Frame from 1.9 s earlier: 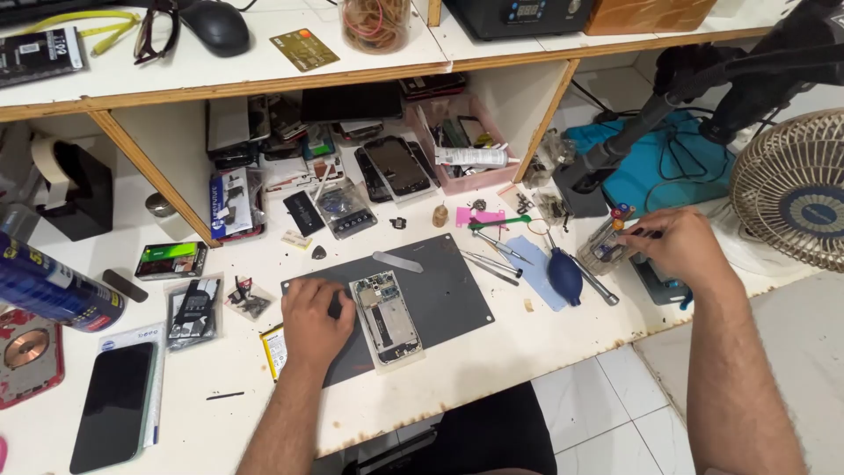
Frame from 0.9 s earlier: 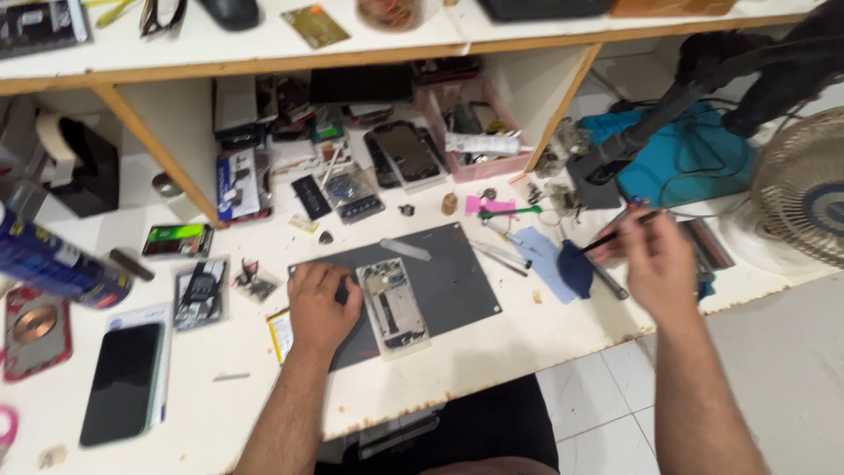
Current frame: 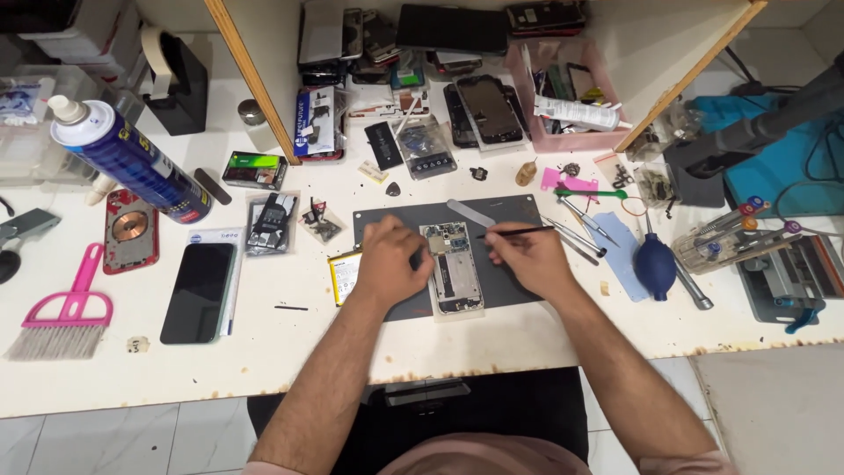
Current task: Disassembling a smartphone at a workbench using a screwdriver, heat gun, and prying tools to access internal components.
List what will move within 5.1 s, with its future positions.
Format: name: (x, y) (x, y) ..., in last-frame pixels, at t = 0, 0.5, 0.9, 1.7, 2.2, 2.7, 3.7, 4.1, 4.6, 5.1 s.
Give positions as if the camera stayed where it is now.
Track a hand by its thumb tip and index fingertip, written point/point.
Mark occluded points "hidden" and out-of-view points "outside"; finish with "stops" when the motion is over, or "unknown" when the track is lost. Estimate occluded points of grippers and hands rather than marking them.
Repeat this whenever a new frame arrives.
thin black pry tool: (518, 231) (506, 240) (510, 240) (513, 237) (522, 214) (513, 234) (507, 240) stops
right hand: (491, 240)/(488, 231) (481, 246)/(480, 235) (482, 247)/(480, 235) (487, 240)/(485, 228) (505, 223)/(494, 231) (491, 232)/(490, 228) (483, 246)/(482, 235) stops

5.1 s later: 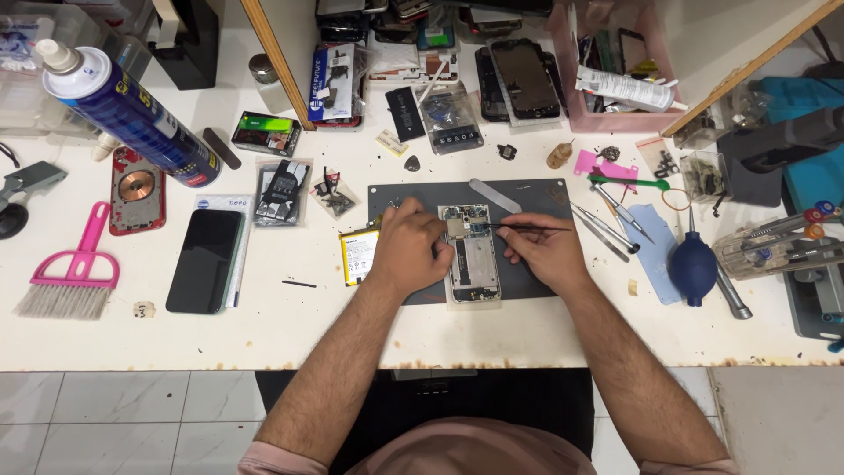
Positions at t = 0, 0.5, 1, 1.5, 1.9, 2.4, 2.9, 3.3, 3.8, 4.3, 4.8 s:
thin black pry tool: (530, 227) (531, 227) (529, 228) (530, 229) (545, 220) (547, 216) (420, 187) (411, 192) (420, 195) (495, 180) (682, 177)
heat gun with black hose: (789, 140) (789, 140) (789, 140) (789, 140) (789, 140) (789, 140) (789, 140) (824, 130) (828, 126) outside (645, 229)
left hand: (441, 244)/(445, 233) (441, 245)/(445, 232) (440, 244)/(445, 232) (441, 244)/(445, 231) (457, 226)/(460, 202) (512, 233)/(520, 208) (436, 200)/(445, 197) (422, 196)/(435, 202) (426, 204)/(435, 183) (522, 215)/(496, 145) (739, 264)/(680, 235)
right hand: (503, 233)/(503, 221) (504, 234)/(503, 222) (504, 235)/(503, 222) (504, 235)/(503, 223) (516, 222)/(517, 209) (510, 224)/(511, 218) outside outside outside outside (609, 264)/(612, 252)

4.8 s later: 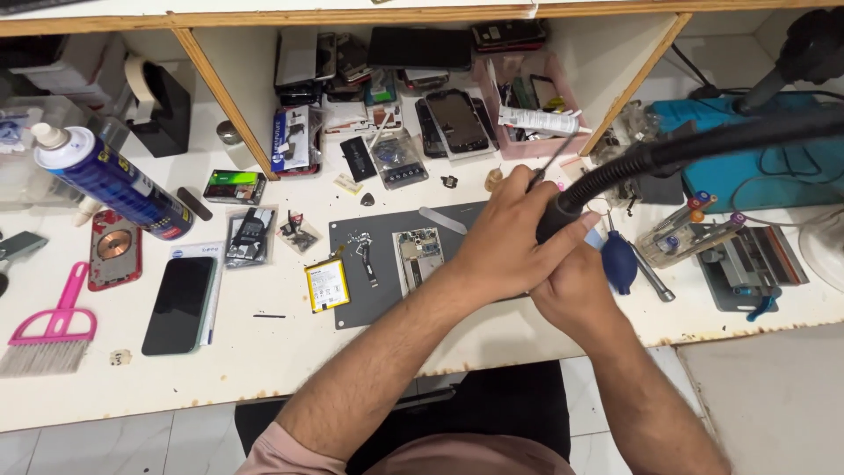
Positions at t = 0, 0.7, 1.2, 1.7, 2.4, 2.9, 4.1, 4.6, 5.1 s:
thin black pry tool: (543, 169) (557, 182) (550, 178) (505, 208) (493, 201) (472, 236) (455, 249) stops
heat gun with black hose: (551, 222) (536, 234) (450, 178) (432, 184) (432, 182) (421, 180) (403, 176) (407, 179) (400, 176)
left hand: (587, 225)/(558, 215) (577, 240)/(561, 247) (492, 187)/(479, 178) (455, 181)/(460, 168) (447, 185)/(455, 170) (432, 180)/(440, 181) (409, 171)/(421, 170) (411, 175)/(425, 171) (404, 171)/(420, 168)
right hand: (524, 253)/(527, 244) (554, 188)/(538, 187) (579, 168)/(573, 163) (500, 201)/(483, 203) (525, 211)/(491, 191) (470, 236)/(464, 227) (450, 249)/(450, 243) stops

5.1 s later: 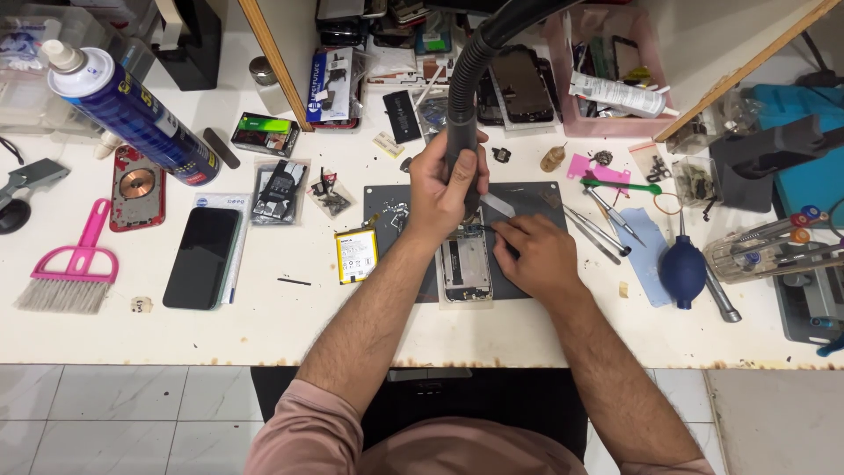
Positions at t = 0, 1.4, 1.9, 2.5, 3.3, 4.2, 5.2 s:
heat gun with black hose: (459, 148) (472, 158) (471, 155) (481, 157) (492, 144) (493, 144) (500, 139)
left hand: (471, 146)/(489, 143) (487, 158)/(500, 152) (484, 155)/(498, 148) (497, 156)/(507, 155) (507, 143)/(516, 155) (504, 142)/(515, 155) (511, 139)/(521, 152)

